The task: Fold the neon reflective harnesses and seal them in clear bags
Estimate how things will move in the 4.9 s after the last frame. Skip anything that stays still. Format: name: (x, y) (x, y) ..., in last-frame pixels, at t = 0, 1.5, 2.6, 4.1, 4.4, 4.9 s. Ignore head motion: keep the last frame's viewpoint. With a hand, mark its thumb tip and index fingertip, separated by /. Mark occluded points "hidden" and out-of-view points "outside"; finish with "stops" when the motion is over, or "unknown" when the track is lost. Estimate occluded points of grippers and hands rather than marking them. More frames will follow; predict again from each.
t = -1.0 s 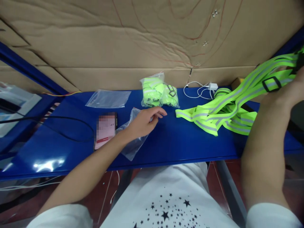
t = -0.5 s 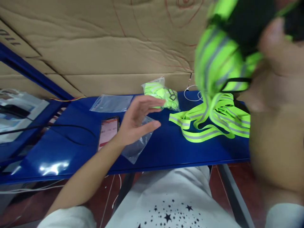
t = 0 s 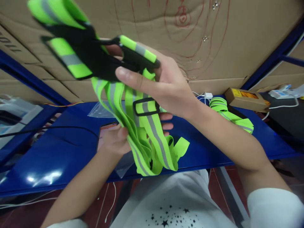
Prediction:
neon green reflective harness: (131, 95) (163, 154) (165, 150) (169, 140) (171, 135) (169, 134)
left hand: (132, 128)/(160, 121) (177, 149)/(177, 143) (163, 133)/(180, 132) (168, 123)/(179, 127) (171, 131)/(178, 124) (167, 134)/(174, 124)
right hand: (116, 71)/(105, 46) (160, 148)/(150, 130) (177, 128)/(162, 124) (175, 133)/(161, 123) (181, 126)/(175, 101) (177, 131)/(165, 122)

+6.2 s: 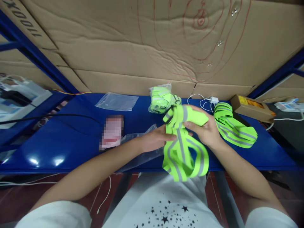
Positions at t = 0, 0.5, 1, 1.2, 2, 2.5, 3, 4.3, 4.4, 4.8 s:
neon green reflective harness: (184, 138) (171, 143) (168, 136) (171, 133) (176, 127) (175, 127) (173, 130) (163, 115) stops
clear plastic zip bag: (138, 144) (138, 144) (138, 144) (138, 144) (138, 144) (138, 144) (138, 144) (183, 101) (182, 101) (183, 105)
left hand: (179, 139)/(186, 130) (180, 146)/(186, 143) (177, 131)/(178, 126) (179, 139)/(179, 128) unknown
right hand: (183, 123)/(184, 106) (184, 138)/(175, 128) (182, 131)/(168, 121) (183, 133)/(183, 101) (182, 127)/(173, 120) (178, 128)/(175, 107) (173, 133)/(168, 114) (187, 120)/(182, 118) (183, 121)/(180, 120) (184, 123)/(181, 123)

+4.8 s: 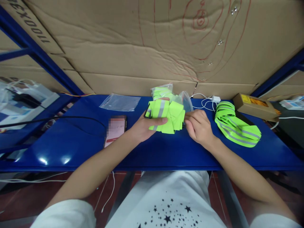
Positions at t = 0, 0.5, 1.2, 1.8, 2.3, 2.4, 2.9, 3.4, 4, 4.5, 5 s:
neon green reflective harness: (166, 116) (170, 122) (170, 121) (172, 123) (173, 125) (173, 127) (172, 127) (175, 136) (171, 117) (176, 122) (174, 126)
clear plastic zip bag: (183, 103) (182, 98) (184, 105) (181, 104) (178, 106) (178, 107) (180, 107) (178, 111) (166, 100) (168, 104) (163, 98)
left hand: (169, 120)/(168, 99) (174, 129)/(176, 108) (175, 125)/(171, 105) (174, 126)/(175, 116) (176, 131)/(175, 114) (177, 134)/(174, 112) (179, 135)/(174, 118) (181, 142)/(178, 125) (176, 121)/(167, 105) (171, 118)/(173, 108) (174, 116)/(171, 107)
right hand: (185, 122)/(182, 122) (188, 118)/(183, 113) (187, 120)/(189, 111) (190, 119)/(188, 115) (183, 120)/(184, 112) (181, 122)/(180, 114) (181, 126)/(176, 122) (177, 129)/(171, 128) (180, 118)/(178, 112) (178, 123)/(176, 114) (175, 126)/(174, 117)

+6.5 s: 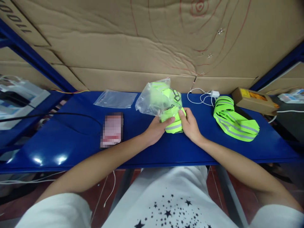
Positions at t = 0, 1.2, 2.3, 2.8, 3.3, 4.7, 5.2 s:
neon green reflective harness: (173, 120) (171, 119) hidden hidden (177, 113) (184, 109) (184, 111)
clear plastic zip bag: (153, 101) (150, 106) hidden hidden (153, 104) (156, 96) (159, 104)
left hand: (177, 118)/(175, 109) (169, 112)/(169, 107) unknown
right hand: (179, 112)/(177, 113) (169, 111)/(173, 108) unknown

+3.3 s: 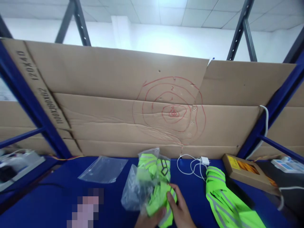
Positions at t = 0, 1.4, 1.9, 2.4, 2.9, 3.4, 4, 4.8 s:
neon green reflective harness: (161, 203) (167, 200) (168, 201) (173, 192) (170, 220) (181, 223) outside (178, 218)
clear plastic zip bag: (137, 189) (140, 183) (142, 193) (151, 178) (136, 202) outside outside (145, 215)
right hand: (167, 196)/(166, 188) (171, 198)/(168, 184) (171, 201)/(171, 188) (176, 190)/(177, 181) (173, 227)/(163, 226) (184, 227)/(180, 217) (185, 220)/(175, 218) (181, 199)/(174, 202)

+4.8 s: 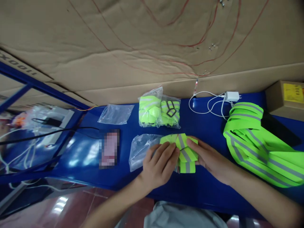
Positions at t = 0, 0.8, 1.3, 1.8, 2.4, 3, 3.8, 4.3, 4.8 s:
neon green reflective harness: (182, 153) (183, 150) (185, 156) (182, 158) (178, 162) (174, 168) (166, 158) (172, 157) (174, 156)
clear plastic zip bag: (145, 151) (158, 166) (164, 172) (163, 174) (160, 176) (165, 174) (164, 159) (169, 158) (173, 155)
left hand: (175, 159)/(182, 153) (185, 155)/(180, 141) (185, 157)/(184, 157) (189, 161)/(180, 157) (187, 159)/(191, 151) (188, 156)/(183, 157) (174, 135)/(178, 138) (176, 137)/(181, 134) (171, 132)/(179, 136)
right hand: (186, 139)/(180, 138) (185, 146)/(182, 134) (184, 151)/(181, 146) (184, 152)/(183, 146) (186, 156)/(174, 141) (183, 152)/(177, 153) (186, 158)/(177, 146) (190, 150)/(191, 151) (195, 150)/(196, 149)

